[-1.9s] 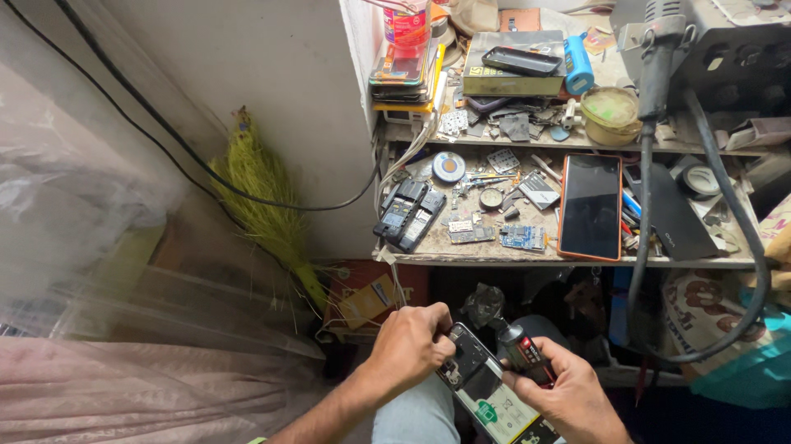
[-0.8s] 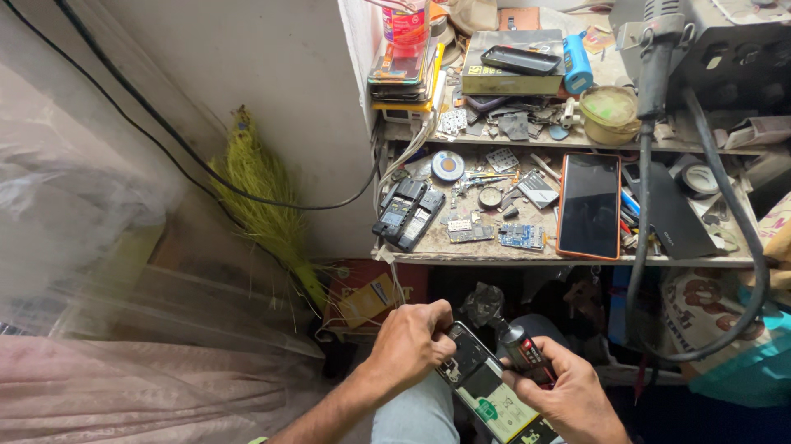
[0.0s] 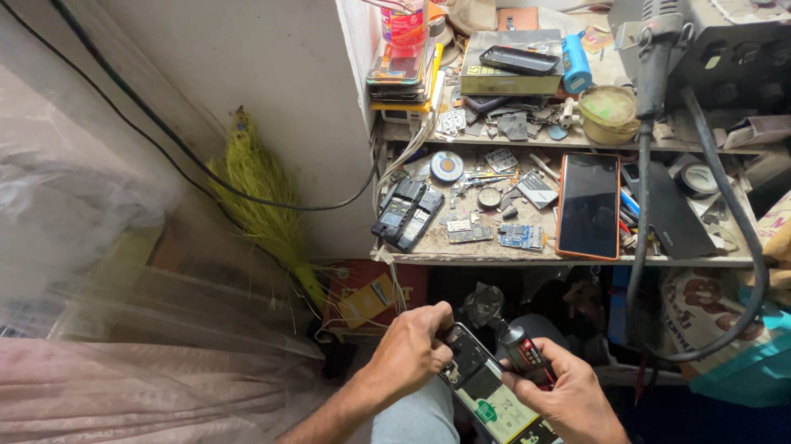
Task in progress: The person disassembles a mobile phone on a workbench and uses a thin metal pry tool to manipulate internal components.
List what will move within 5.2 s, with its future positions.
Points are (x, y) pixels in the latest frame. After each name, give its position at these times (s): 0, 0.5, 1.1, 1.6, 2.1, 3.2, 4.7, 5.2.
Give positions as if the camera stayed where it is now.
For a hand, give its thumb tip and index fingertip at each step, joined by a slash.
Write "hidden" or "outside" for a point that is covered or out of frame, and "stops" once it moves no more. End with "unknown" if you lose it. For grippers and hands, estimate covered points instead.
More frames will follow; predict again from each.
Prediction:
black and red glue tube: (524, 353) (532, 339) (532, 339) (525, 345) (529, 342) (522, 352) (524, 341) (520, 354)
left hand: (442, 343)/(442, 329) (427, 327)/(440, 310) (439, 325)/(439, 325) (440, 334)/(434, 330) (418, 327)/(413, 333) (431, 347)/(437, 338) (432, 332)/(430, 340) (428, 344)/(428, 347)
right hand: (506, 377)/(510, 361) (516, 364)/(514, 352) (514, 364)/(512, 352) (509, 375)/(507, 355) (511, 368)/(508, 353) (504, 375)/(507, 360) (508, 368)/(507, 352) (503, 377)/(507, 359)

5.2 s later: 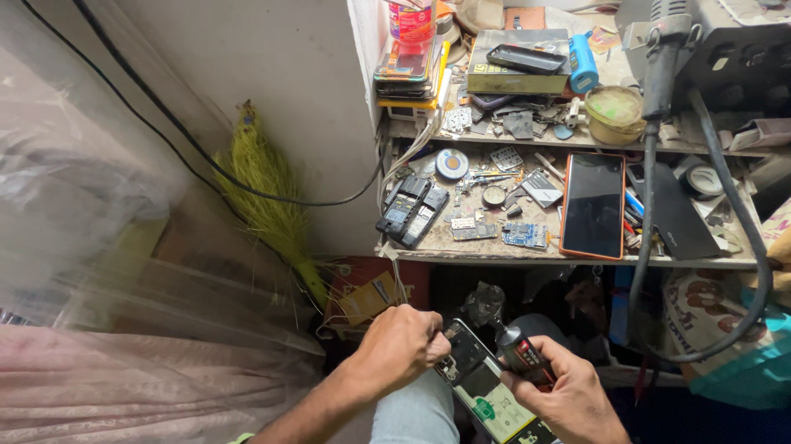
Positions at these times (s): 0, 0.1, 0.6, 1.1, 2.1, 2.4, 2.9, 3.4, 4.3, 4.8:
opened smartphone with exposed battery: (489, 392) (489, 392) (490, 393) (492, 386) (495, 385) (495, 385) (490, 390) (493, 398) (482, 379) (425, 371)
black and red glue tube: (523, 354) (523, 356) (524, 357) (529, 345) (531, 342) (530, 342) (527, 353) (527, 359) (524, 339) (502, 229)
left hand: (430, 342)/(430, 345) (433, 345)/(431, 349) (435, 344)/(435, 342) (438, 339)/(436, 335) (436, 332)/(433, 334) (438, 329)/(431, 336) (442, 330)/(437, 334) (437, 336)/(428, 343) (465, 358)/(473, 346) (413, 361)/(419, 332)
right hand: (505, 377)/(509, 359) (504, 378)/(509, 361) (506, 381)/(510, 363) (512, 373)/(512, 356) (514, 368)/(511, 353) (513, 368)/(510, 353) (510, 381)/(509, 358) (509, 385)/(512, 362) (512, 359)/(501, 344) (496, 245)/(507, 215)

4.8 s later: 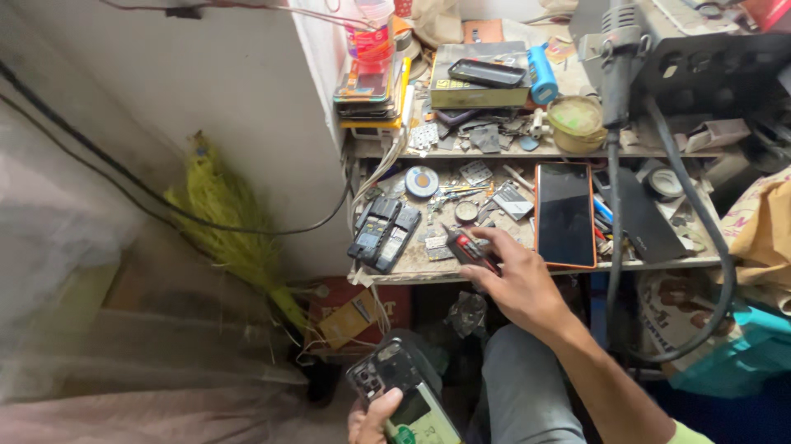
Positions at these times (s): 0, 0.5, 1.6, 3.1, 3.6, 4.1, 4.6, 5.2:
opened smartphone with exposed battery: (405, 405) (397, 403) (384, 392) hidden hidden hidden (384, 390) (384, 389)
smartphone in orange case: (565, 215) (565, 215) (623, 260) (517, 213) stops
dark gray phone back cover: (640, 216) (640, 216) (640, 216) (640, 216) (637, 217) (681, 206) (524, 201) (515, 202)
left hand: (393, 396)/(397, 363) (374, 392)/(384, 349) (361, 378)/(387, 354) unknown
right hand: (466, 269)/(475, 237) (510, 252)/(520, 236) (666, 296)/(647, 289) (620, 261)/(625, 250) (651, 250)/(671, 232) (716, 252)/(727, 236) (540, 241)/(543, 216) (524, 248)/(520, 221)

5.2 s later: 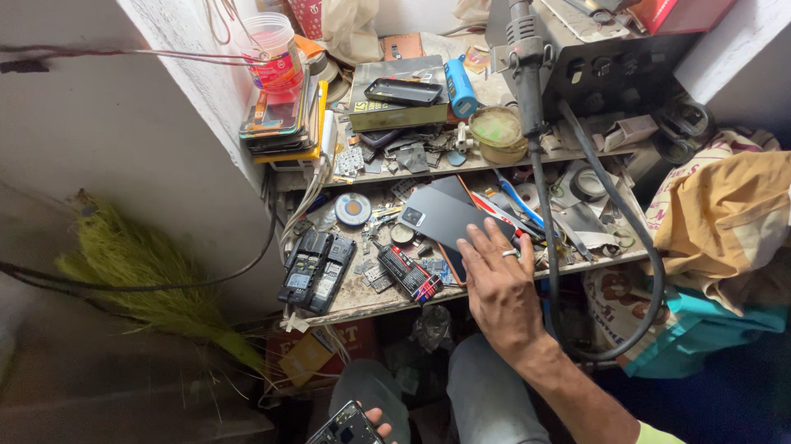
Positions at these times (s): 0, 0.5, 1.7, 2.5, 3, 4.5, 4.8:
opened smartphone with exposed battery: (349, 430) (354, 441) (399, 439) (396, 440) stops
thin metal pry tool: (572, 236) (566, 239) (440, 419) (417, 427) (412, 429) outside (405, 427)
left hand: (319, 427)/(356, 410) (336, 414)/(376, 396) (324, 415)/(364, 366) (330, 414)/(369, 369) (330, 414)/(370, 368) (330, 414)/(367, 363) (329, 413)/(366, 363)
right hand: (469, 267)/(462, 241) (563, 247)/(575, 237) (444, 409)/(423, 393) (401, 408)/(393, 385) (396, 411)/(389, 390) (385, 427)/(373, 408) (389, 421)/(376, 403)

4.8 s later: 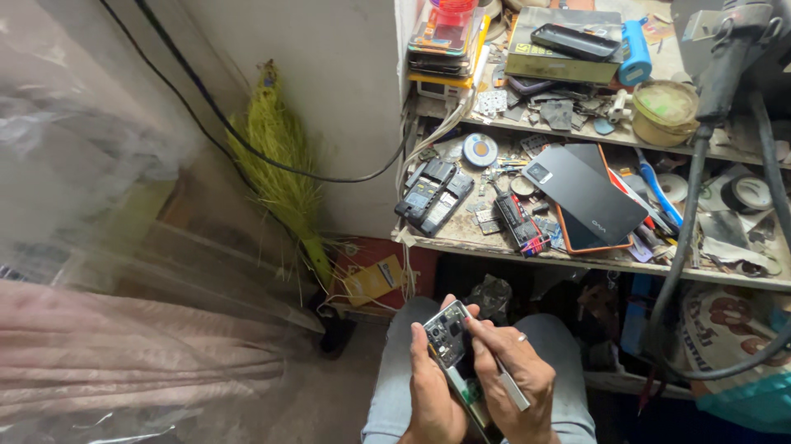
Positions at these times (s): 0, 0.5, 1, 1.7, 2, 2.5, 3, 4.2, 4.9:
opened smartphone with exposed battery: (461, 368) (460, 363) (461, 364) (463, 359) (462, 359) (462, 369) (476, 387) (493, 394) (473, 381)
thin metal pry tool: (494, 358) (491, 367) (491, 370) (464, 382) (479, 373) (475, 378) (539, 334) (546, 343) (577, 376)
left hand: (410, 326)/(451, 297) (408, 329)/(452, 296) (407, 328)/(456, 297) (401, 325)/(455, 295) (403, 324)/(457, 295) (408, 321)/(467, 306) (422, 315)/(497, 334) (466, 319)/(462, 334) (455, 384)/(458, 369)
right hand: (471, 350)/(465, 329) (464, 355)/(457, 334) (468, 353)/(464, 334) (447, 374)/(443, 350) (462, 362)/(456, 338) (459, 370)/(451, 347) (527, 328)/(513, 305) (521, 338)/(514, 321) (572, 360)/(570, 330)

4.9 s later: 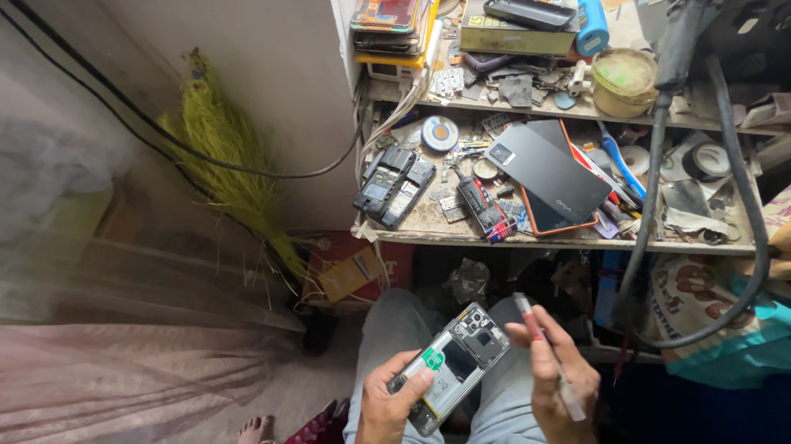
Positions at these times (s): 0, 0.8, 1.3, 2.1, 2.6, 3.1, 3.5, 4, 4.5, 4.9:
opened smartphone with exposed battery: (449, 369) (444, 369) (435, 366) (439, 366) (440, 363) (443, 360) (442, 358) (445, 356) (454, 348) (453, 350)
thin metal pry tool: (549, 356) (517, 362) (505, 363) (526, 361) (504, 376) (497, 379) (490, 380) (471, 399) (464, 403) (478, 391)
left hand: (430, 374)/(434, 358) (425, 372)/(432, 356) (421, 370)/(429, 352) (419, 366)/(429, 354) (423, 364)/(433, 351) (425, 362)/(433, 349) (426, 361)/(434, 349) (427, 358)/(434, 346) (436, 362)/(440, 346) (432, 364)/(437, 345)
right hand: (543, 340)/(540, 310) (499, 340)/(498, 322) (492, 341)/(489, 324) (507, 336)/(504, 319) (485, 347)/(483, 331) (476, 355)/(474, 339) (471, 358)/(469, 340) (452, 372)/(450, 356) (448, 377)/(445, 362) (458, 367)/(453, 351)

